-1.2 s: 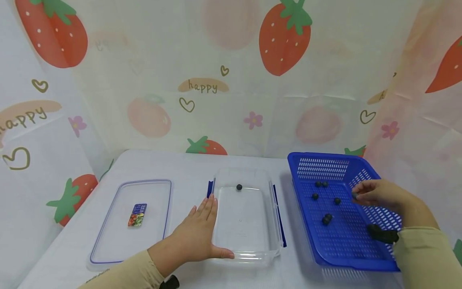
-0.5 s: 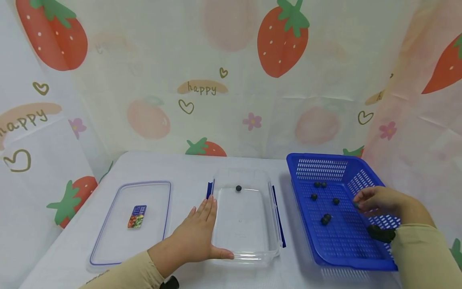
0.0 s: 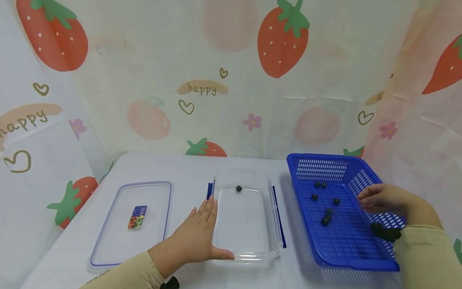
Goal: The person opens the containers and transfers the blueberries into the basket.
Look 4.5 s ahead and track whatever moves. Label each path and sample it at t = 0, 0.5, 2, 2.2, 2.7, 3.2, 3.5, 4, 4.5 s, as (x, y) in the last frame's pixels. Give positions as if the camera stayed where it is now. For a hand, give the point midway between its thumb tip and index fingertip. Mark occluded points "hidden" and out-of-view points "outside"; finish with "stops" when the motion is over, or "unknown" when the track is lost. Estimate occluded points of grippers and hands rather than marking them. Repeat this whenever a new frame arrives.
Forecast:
dark blueberry: (238, 189) (238, 189) (238, 189) (238, 189) (238, 189) (239, 189) (232, 189) (221, 190) (220, 192)
right hand: (348, 197) (339, 175) (238, 167) (233, 169) (233, 178) (236, 184) (232, 187) (222, 188) (219, 190)

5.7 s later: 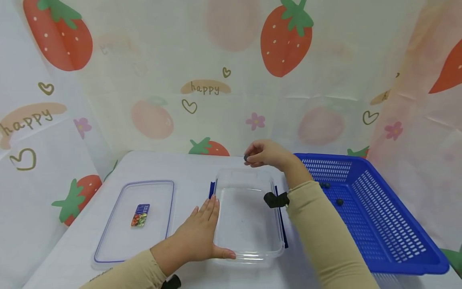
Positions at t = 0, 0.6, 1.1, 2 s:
dark blueberry: (246, 157) (301, 154) (346, 173) (364, 203)
right hand: (242, 158) (292, 154) (335, 171) (352, 201)

